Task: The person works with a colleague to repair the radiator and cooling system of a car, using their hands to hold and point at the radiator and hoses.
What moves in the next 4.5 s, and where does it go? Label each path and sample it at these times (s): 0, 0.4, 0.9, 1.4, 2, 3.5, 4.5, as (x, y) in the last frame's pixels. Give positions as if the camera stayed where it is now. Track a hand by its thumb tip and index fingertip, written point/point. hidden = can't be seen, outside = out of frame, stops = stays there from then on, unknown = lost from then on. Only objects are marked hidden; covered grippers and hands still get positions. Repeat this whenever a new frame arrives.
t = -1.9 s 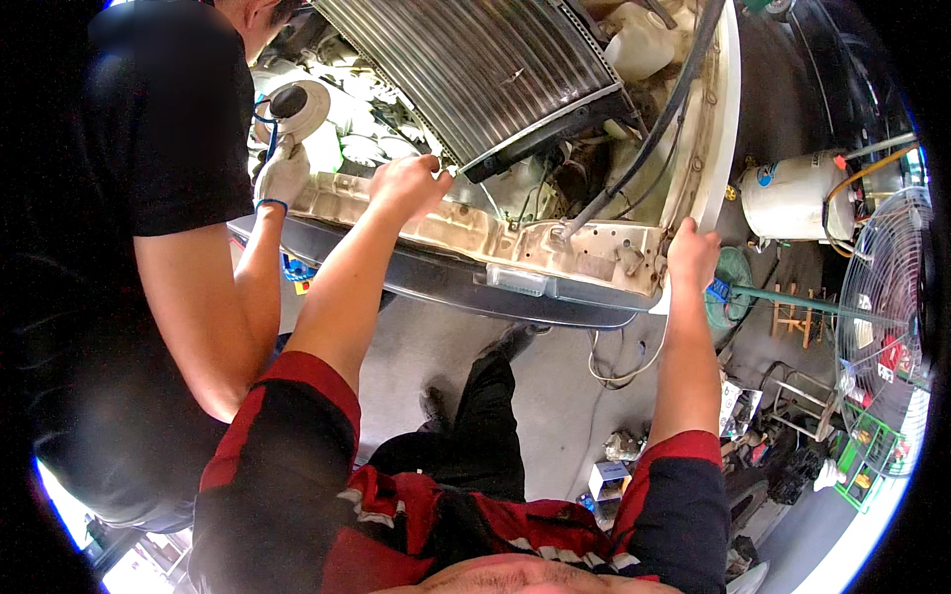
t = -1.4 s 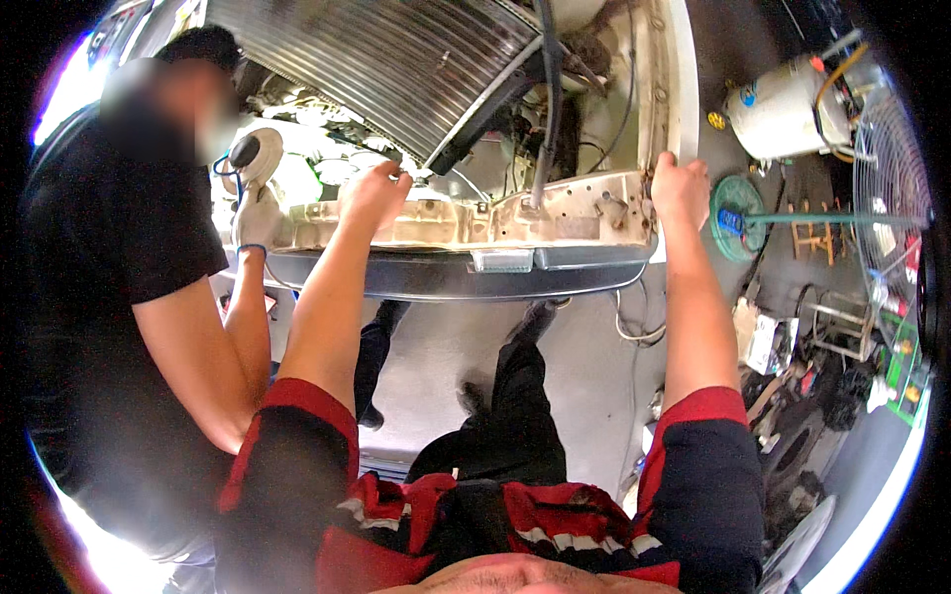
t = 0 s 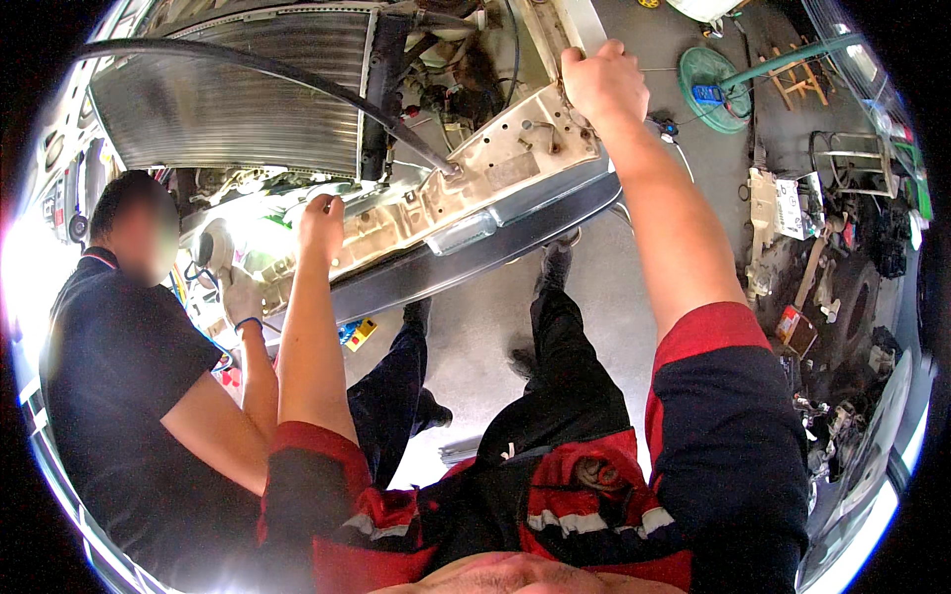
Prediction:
left hand: (338, 198)/(333, 200) (334, 199)/(333, 202) (335, 204)/(328, 215) (365, 181)/(365, 198) (375, 188)/(373, 204) (377, 174)/(374, 196) (369, 172)/(366, 189)
right hand: (578, 52)/(614, 57) (573, 54)/(612, 56) (572, 66)/(607, 63) (575, 76)/(611, 65) (579, 83)/(615, 66) (584, 66)/(614, 62) (581, 67)/(615, 60)

